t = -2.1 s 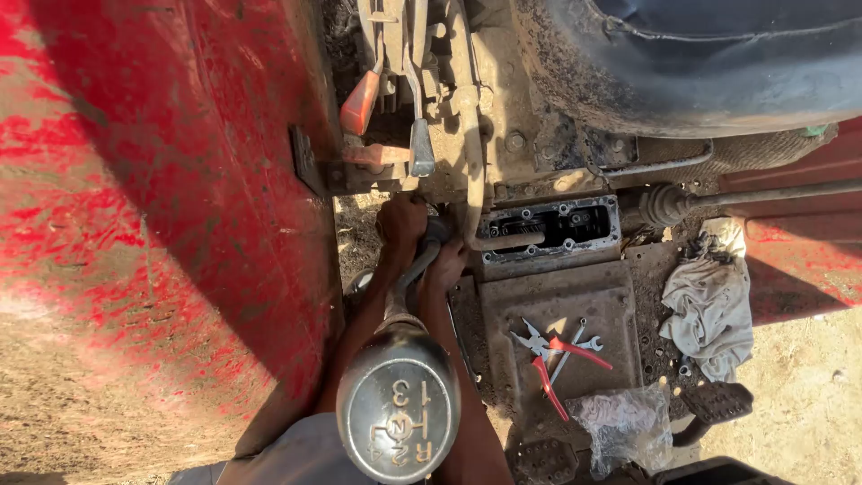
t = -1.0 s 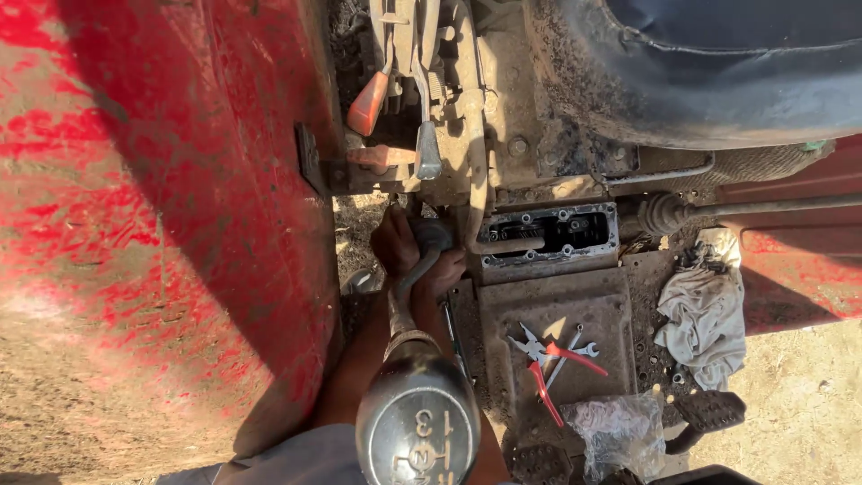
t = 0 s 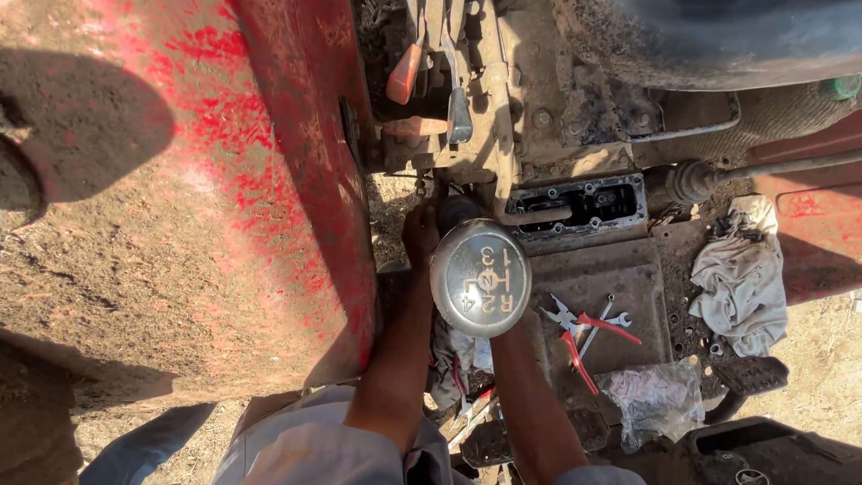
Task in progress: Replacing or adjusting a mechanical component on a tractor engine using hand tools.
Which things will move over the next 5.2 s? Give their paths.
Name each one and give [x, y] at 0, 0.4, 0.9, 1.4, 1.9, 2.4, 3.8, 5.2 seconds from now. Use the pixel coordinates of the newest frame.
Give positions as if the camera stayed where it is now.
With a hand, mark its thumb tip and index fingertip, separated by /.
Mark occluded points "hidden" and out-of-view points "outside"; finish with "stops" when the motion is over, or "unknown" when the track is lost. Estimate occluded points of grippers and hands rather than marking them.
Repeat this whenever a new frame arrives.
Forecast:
gear shift lever with black knob and rubber boot: [474, 267] [496, 239] [501, 240] [495, 229] [490, 287] [436, 319] [429, 302] hidden
left hand: [430, 207]/[431, 202] [429, 220]/[428, 213] [468, 221]/[453, 192] [470, 221]/[442, 189] [457, 218]/[453, 209] [444, 207]/[448, 218] [433, 219]/[438, 208] [427, 345]/[430, 314]
right hand: [470, 223]/[462, 217] [552, 267]/[541, 254] [591, 305]/[579, 288] [473, 239]/[466, 224] [474, 224]/[466, 209] [463, 233]/[465, 219] [477, 234]/[472, 224] unknown

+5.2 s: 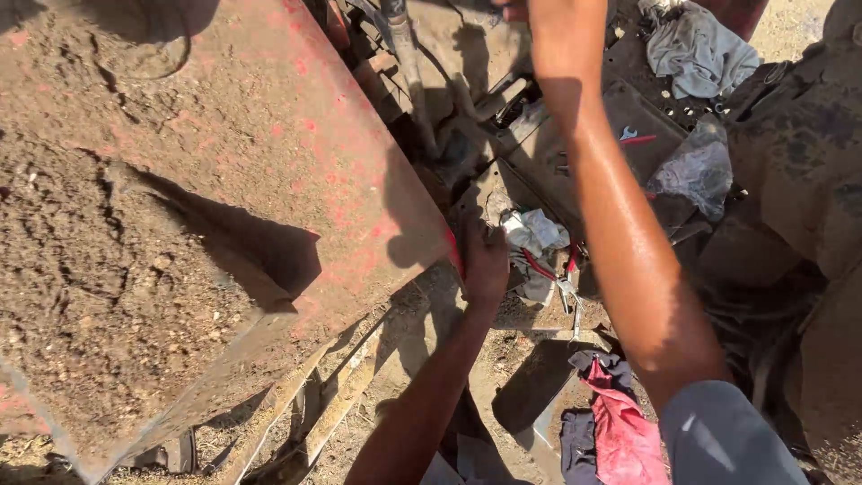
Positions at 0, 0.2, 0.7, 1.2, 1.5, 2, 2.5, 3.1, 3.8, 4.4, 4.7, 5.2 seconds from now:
gear shift lever with black knob and rubber boot: hidden [391, 42] [408, 82] [395, 83] [396, 96] [386, 103] [394, 101] [392, 110] [435, 68] [413, 60] [402, 80] [389, 95]
left hand: [494, 229]/[478, 212] [476, 219]/[457, 203] [467, 164]/[468, 159] [452, 152]/[452, 152] [435, 157]/[438, 159] [442, 156]/[438, 156] [443, 157]/[443, 144] [445, 174]/[445, 169] [475, 179]/[454, 167] [464, 188]/[447, 173] [462, 191]/[439, 174] [459, 159]/[451, 151]

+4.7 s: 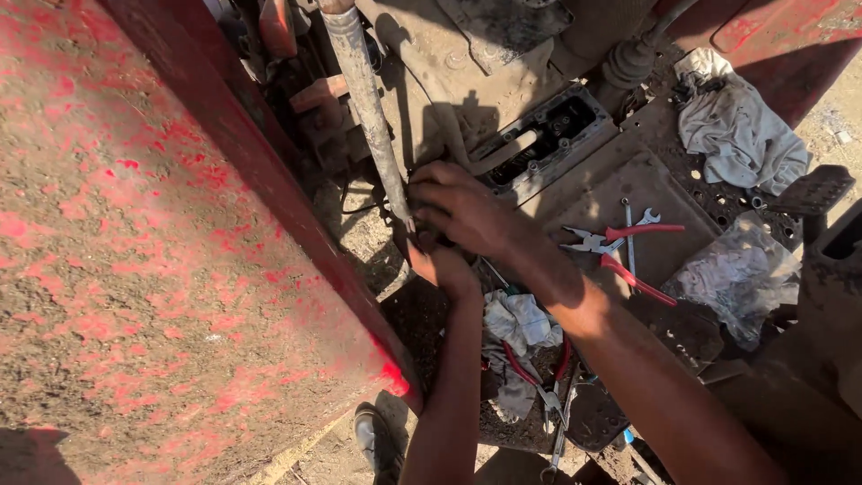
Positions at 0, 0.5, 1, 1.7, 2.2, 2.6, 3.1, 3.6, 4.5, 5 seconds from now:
gear shift lever with black knob and rubber boot: [366, 101] [355, 116] [350, 127] [350, 123] [345, 130] [353, 150] [346, 141] [351, 129] [356, 138] [368, 130]
long silver ring spanner: [630, 244] [630, 244] [630, 244] [630, 244] [630, 244] [630, 244] [630, 244] [626, 254] [527, 236] [533, 211]
left hand: [428, 234]/[405, 211] [430, 198]/[423, 187] [425, 197]/[422, 183] [426, 198]/[427, 190] [425, 198]/[425, 194] [430, 201]/[419, 192] [435, 202]/[426, 191] [436, 212]/[426, 196] [447, 218]/[405, 206] [439, 206]/[429, 191]
right hand: [418, 218]/[412, 195] [441, 192]/[435, 172] [437, 197]/[431, 172] [443, 191]/[431, 175] [443, 190]/[431, 174] [487, 243]/[494, 236] [584, 233]/[587, 228] [616, 234]/[634, 232] [506, 244]/[496, 234] [515, 219]/[499, 199]

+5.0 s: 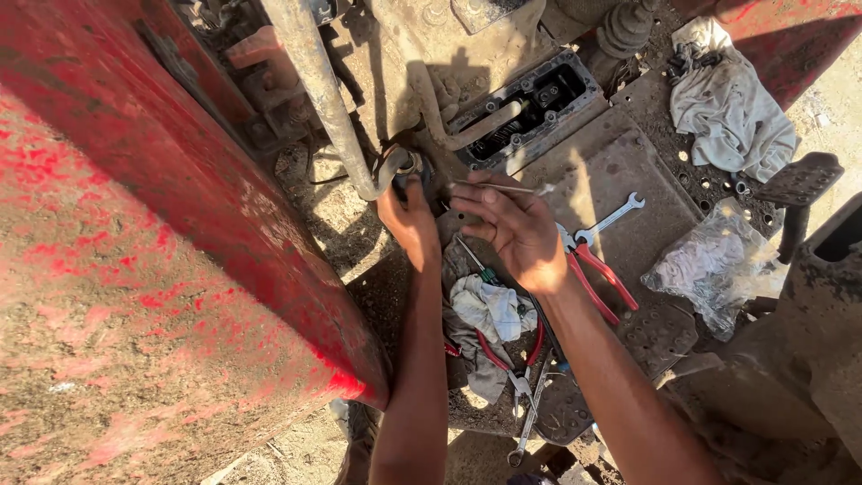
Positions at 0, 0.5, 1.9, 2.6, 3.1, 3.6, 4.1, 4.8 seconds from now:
gear shift lever with black knob and rubber boot: [323, 88] [338, 99] [343, 102] [357, 96] [350, 101] [337, 98] [346, 108] [339, 118]
long silver ring spanner: [502, 189] [507, 161] [475, 178] [473, 161] [461, 172] [460, 158] [432, 131] [453, 154]
left hand: [408, 180]/[397, 163] [415, 174]/[403, 161] [406, 179]/[406, 157] [415, 180]/[414, 178] [416, 185]/[417, 185] [401, 183]/[407, 168] [411, 174]/[411, 159] [409, 177]/[406, 149]
right hand: [493, 197]/[475, 173] [502, 164]/[496, 166] [490, 171]/[493, 150] [506, 144]/[487, 160] [491, 161]/[479, 170] [466, 159]/[456, 168] [469, 155]/[461, 175] [485, 162]/[470, 169]

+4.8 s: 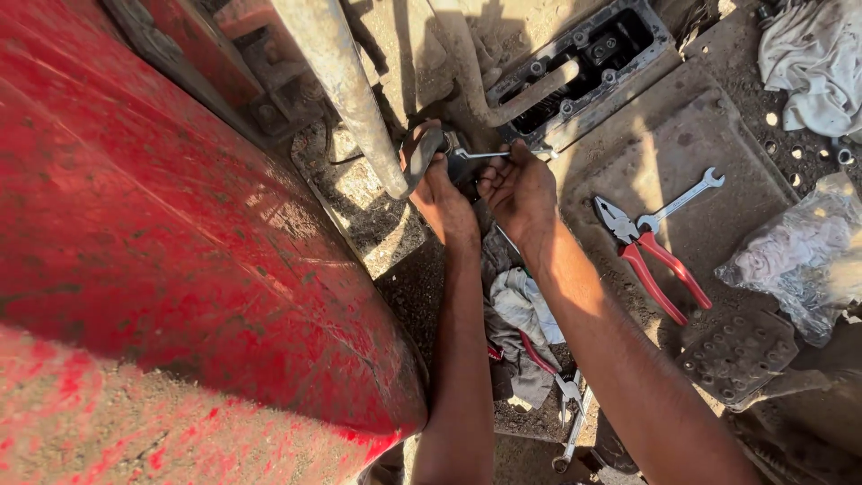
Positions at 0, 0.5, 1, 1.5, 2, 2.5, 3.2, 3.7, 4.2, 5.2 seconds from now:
gear shift lever with black knob and rubber boot: [347, 88] [334, 79] [353, 62] [358, 70] [356, 69] [357, 72] [385, 57] [365, 51] [345, 48] [345, 57]
long silver ring spanner: [505, 155] [475, 142] [528, 141] [463, 158] [538, 145] [499, 148] [531, 138] [531, 131] [499, 178] [499, 170]
left hand: [433, 161]/[429, 127] [431, 158]/[432, 134] [438, 156]/[428, 134] [435, 161]/[438, 138] [438, 156]/[428, 136] [436, 163]/[420, 147] [435, 165]/[422, 155] [422, 140]/[410, 130] [407, 147]/[413, 136] [414, 147]/[420, 133]
right hand: [523, 140]/[505, 149] [455, 150]/[463, 151] [537, 123]/[511, 139] [479, 138]/[467, 143] [541, 125]/[518, 143] [520, 125]/[508, 137] [533, 121]/[514, 133] [520, 129]/[500, 138] [489, 164]/[477, 172] [511, 157]/[498, 164]

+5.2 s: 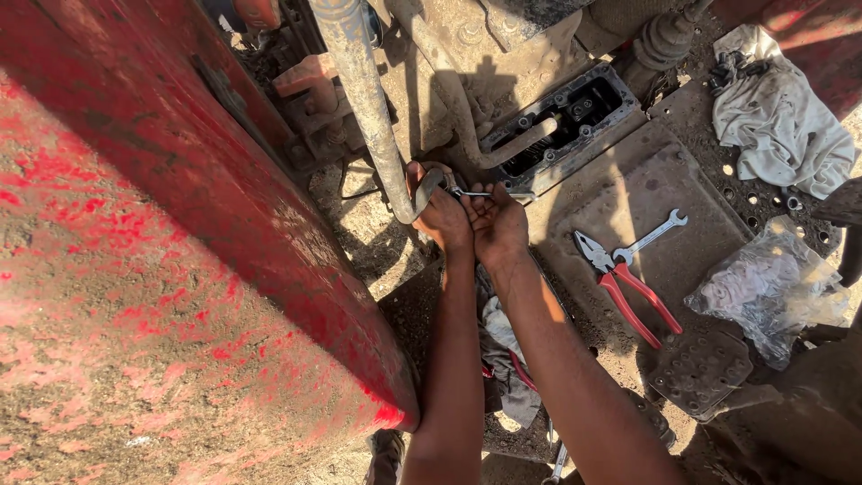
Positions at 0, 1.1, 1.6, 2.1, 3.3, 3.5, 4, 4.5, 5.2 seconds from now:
gear shift lever with black knob and rubber boot: [365, 101] [347, 94] [352, 105] [352, 105] [357, 108] [357, 104] [346, 104] [346, 120] [288, 153]
long silver ring spanner: [492, 195] [511, 184] [479, 196] [411, 180] [494, 197] [508, 192] [412, 160] [511, 178] [499, 180]
left hand: [419, 174]/[424, 163] [417, 176]/[414, 167] [416, 175]/[417, 165] [423, 189]/[422, 178] [420, 181]/[427, 171] [417, 178]/[439, 176] [443, 183]/[425, 170] [409, 183]/[416, 178] [409, 183]/[419, 176]
right hand: [501, 184]/[490, 189] [511, 174]/[494, 178] [491, 188]/[484, 189] [440, 171]/[443, 159] [502, 190]/[492, 193] [508, 186]/[496, 191] [419, 200]/[431, 164] [500, 171]/[490, 179] [495, 178]/[485, 182]

